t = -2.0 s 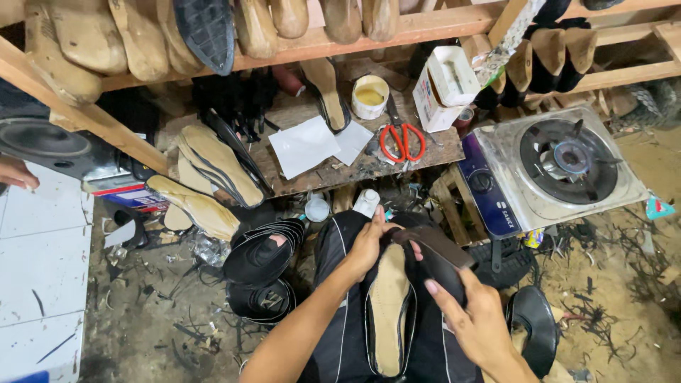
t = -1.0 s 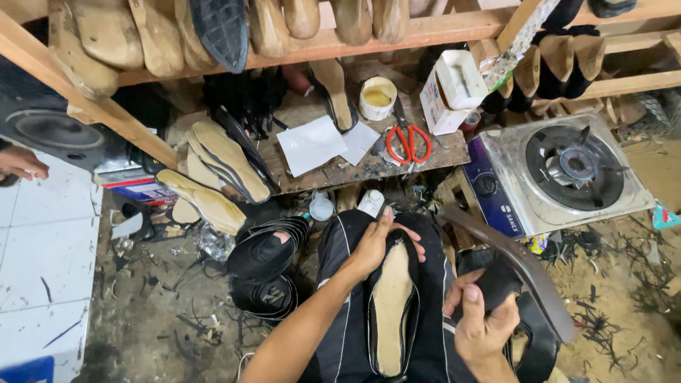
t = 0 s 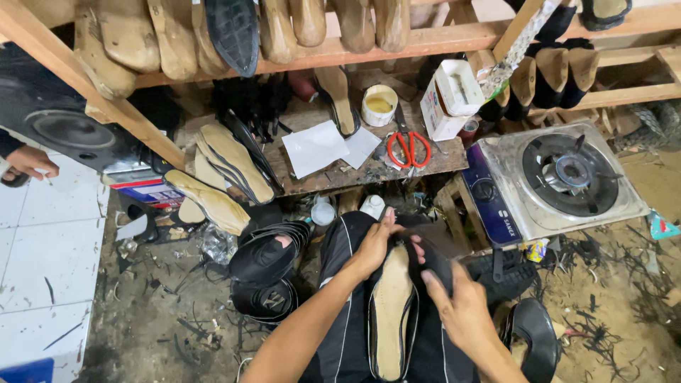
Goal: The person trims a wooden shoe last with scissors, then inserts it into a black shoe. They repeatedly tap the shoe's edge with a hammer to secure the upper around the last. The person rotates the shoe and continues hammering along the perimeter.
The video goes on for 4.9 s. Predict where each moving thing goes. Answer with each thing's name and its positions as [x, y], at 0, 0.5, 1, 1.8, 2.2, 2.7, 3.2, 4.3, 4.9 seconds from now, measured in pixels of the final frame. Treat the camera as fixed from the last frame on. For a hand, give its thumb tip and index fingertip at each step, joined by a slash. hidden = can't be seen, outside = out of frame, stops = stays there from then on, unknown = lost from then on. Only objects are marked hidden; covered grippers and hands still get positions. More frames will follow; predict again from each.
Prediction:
black shoe on a wooden last: [392, 309] [393, 302] [381, 248] [365, 224] [358, 228] [455, 254] [398, 248] [395, 272] [402, 277]
cobbler's hammer with black handle: [438, 261] [467, 273] [522, 247] [441, 254] hidden hidden hidden hidden hidden
left hand: [388, 213]/[415, 243] [398, 259]/[403, 252] [393, 247]/[393, 207] [378, 218]/[368, 177] [356, 220]/[355, 191] [410, 254]/[412, 228] [382, 278]/[389, 252] [398, 262]/[393, 215] [395, 289]/[403, 231]
right hand: [446, 273]/[452, 269] [451, 285]/[457, 263] [504, 274]/[480, 268] [425, 277]/[428, 265] [469, 367]/[460, 321] [471, 311]/[481, 274] [409, 342]/[412, 334] [395, 249]/[403, 214] [414, 311]/[424, 271]

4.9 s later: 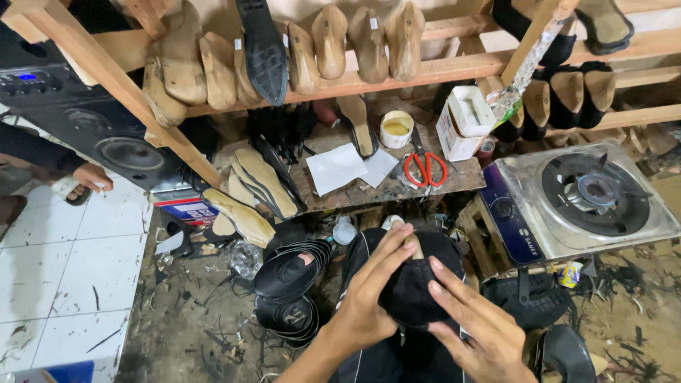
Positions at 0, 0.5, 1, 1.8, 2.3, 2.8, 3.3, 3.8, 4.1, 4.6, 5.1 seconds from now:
black shoe on a wooden last: [415, 287] [430, 298] [408, 313] [404, 311] [406, 260] [415, 256] [416, 254] [404, 260] [401, 259] [410, 252] [416, 250]
metal lasting pincers: hidden hidden outside hidden hidden [427, 337] [438, 292] [405, 316] [402, 309] [413, 293] [420, 287]
left hand: [409, 299]/[414, 241] [424, 326]/[422, 249] [415, 293]/[417, 251] [411, 286]/[405, 244] [370, 277]/[355, 251] [400, 269]/[404, 245] [398, 279]/[405, 246] [374, 298]/[382, 263] [373, 303]/[381, 264] [388, 280]/[394, 248] [400, 273]/[407, 239]
right hand: [428, 322]/[436, 281] [443, 328]/[449, 279] [415, 282]/[423, 254] [427, 310]/[427, 278] outside [412, 364]/[419, 351] [424, 302]/[429, 305] [399, 330]/[403, 316] [401, 326]/[411, 318] [424, 323]/[423, 305] [441, 317]/[437, 295]

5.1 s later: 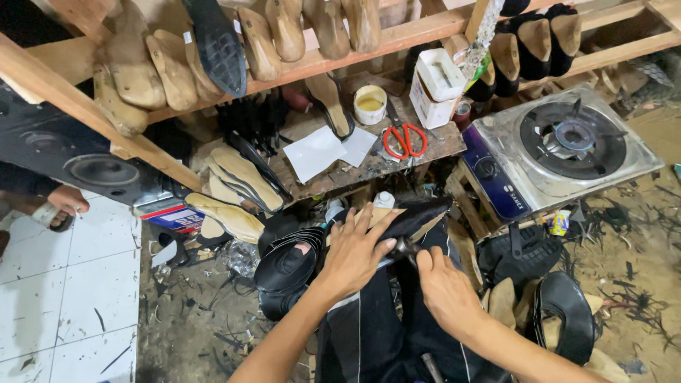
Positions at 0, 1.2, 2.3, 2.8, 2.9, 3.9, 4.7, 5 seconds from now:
black shoe on a wooden last: [402, 221] [413, 223] [411, 233] [402, 232] [403, 232] [401, 224] [362, 228] [396, 224]
cobbler's hammer with black handle: hidden hidden [541, 354] [475, 236] [486, 260] [414, 253] hidden hidden
metal lasting pincers: [411, 256] [428, 255] [420, 364] hidden hidden hidden hidden hidden
left hand: [390, 246]/[393, 212] [407, 235]/[416, 207] [404, 254]/[411, 210] [405, 242]/[409, 213] [405, 241]/[407, 209] [366, 242]/[359, 214] [366, 249]/[344, 195] [419, 233]/[432, 186]
right hand: [436, 282]/[429, 262] [436, 275]/[437, 264] [548, 358]/[539, 338] [453, 247]/[453, 240] [458, 252]/[456, 248] [410, 258]/[413, 252] [458, 354]/[457, 351] [389, 350]/[391, 347]

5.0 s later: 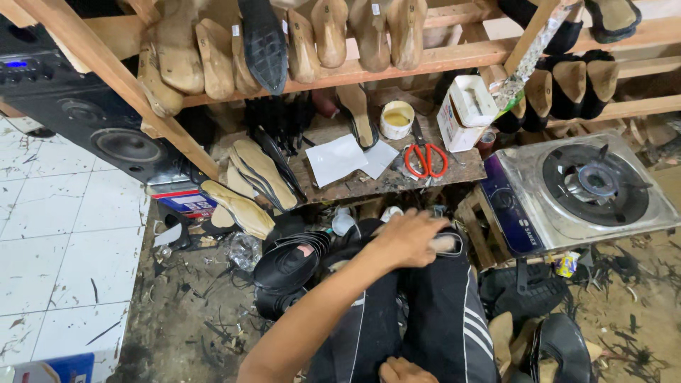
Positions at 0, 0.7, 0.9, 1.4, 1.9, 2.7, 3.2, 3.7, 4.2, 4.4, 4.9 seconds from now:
black shoe on a wooden last: [410, 243] [411, 242] [411, 242] [412, 245] [417, 241] [424, 237] [411, 250] stops
metal lasting pincers: hidden [422, 286] [419, 280] [420, 282] [439, 269] [444, 261] [429, 306] [399, 288] [385, 289] [389, 290] [392, 288]
left hand: [432, 255]/[452, 210] [391, 260]/[395, 235] [390, 265]/[396, 241] [393, 270]/[400, 237] [408, 257]/[410, 221] [421, 257]/[426, 215] [375, 289]/[385, 244] [378, 289]/[383, 245] [372, 292]/[381, 247] [370, 281]/[378, 246] [378, 271]/[382, 246]
right hand: [382, 369]/[384, 366] [416, 303]/[417, 294] [411, 297]/[416, 289] [410, 294]/[423, 290] [444, 293]/[449, 281] [438, 277]/[450, 269] [415, 311]/[409, 311] [390, 306]/[399, 302] [408, 318]/[404, 305] [403, 314]/[401, 301] [410, 316]/[409, 302]

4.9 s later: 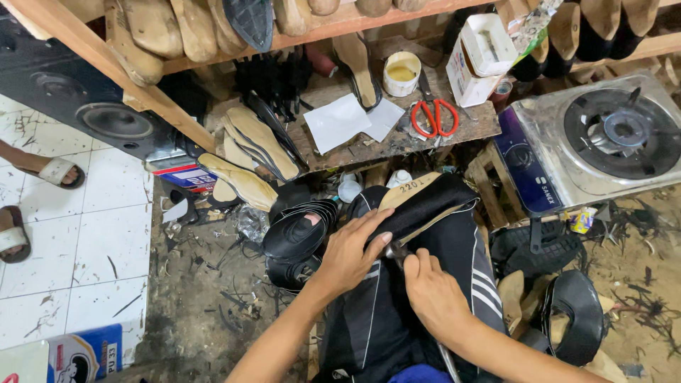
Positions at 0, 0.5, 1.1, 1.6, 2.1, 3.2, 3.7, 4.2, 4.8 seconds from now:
black shoe on a wooden last: [417, 213] [423, 211] [421, 206] [419, 219] [445, 223] [437, 223] [431, 225] [436, 219] [421, 215]
cobbler's hammer with black handle: [534, 342] [534, 342] [534, 342] [525, 361] [438, 270] [502, 262] [512, 236] [444, 262] hidden
metal lasting pincers: [401, 256] [413, 254] [416, 303] [418, 349] stops
left hand: [385, 238]/[389, 211] [393, 236]/[396, 205] [403, 225]/[394, 196] [390, 257]/[384, 213] [407, 262]/[400, 227] [407, 257]/[400, 226] [405, 258]/[399, 225] [402, 259]/[401, 228] [363, 234]/[390, 209]
right hand: [420, 280]/[419, 267] [416, 277]/[420, 266] [421, 362]/[411, 344] [535, 367]/[518, 346] [445, 295]/[453, 279] [484, 275]/[487, 269] [498, 252]/[499, 248] [443, 286]/[449, 270] [505, 318]/[499, 309]

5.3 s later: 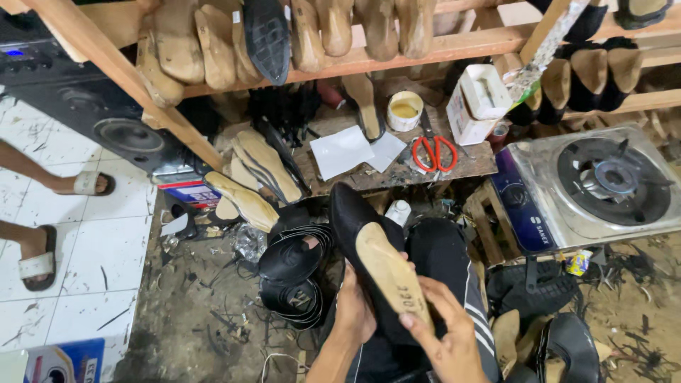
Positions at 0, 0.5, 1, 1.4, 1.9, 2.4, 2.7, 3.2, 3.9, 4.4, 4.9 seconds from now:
black shoe on a wooden last: [378, 261] [432, 349] [672, 209] outside [669, 161] [456, 299] [407, 287] [414, 302] [422, 315] [419, 313] [415, 312]
metal lasting pincers: hidden hidden hidden hidden hidden hidden hidden hidden [474, 330] [451, 322] [461, 210]
left hand: [352, 255]/[377, 243] [391, 335]/[419, 325] [395, 291]/[398, 269] [391, 290]/[395, 269] [391, 288]/[394, 268] [400, 217]/[422, 218] [373, 191]/[391, 209] [410, 216]/[428, 237] [424, 240]/[438, 267] [426, 241]/[437, 269] [419, 233]/[432, 260]
right hand: [408, 318]/[413, 289] [459, 374]/[459, 294] [674, 183]/[651, 195] [630, 195]/outside [633, 191]/outside [502, 299]/[432, 288] [441, 326]/[422, 310] [401, 378]/[396, 374] [468, 362]/[457, 327] [448, 348]/[451, 332] [453, 236]/[459, 232]

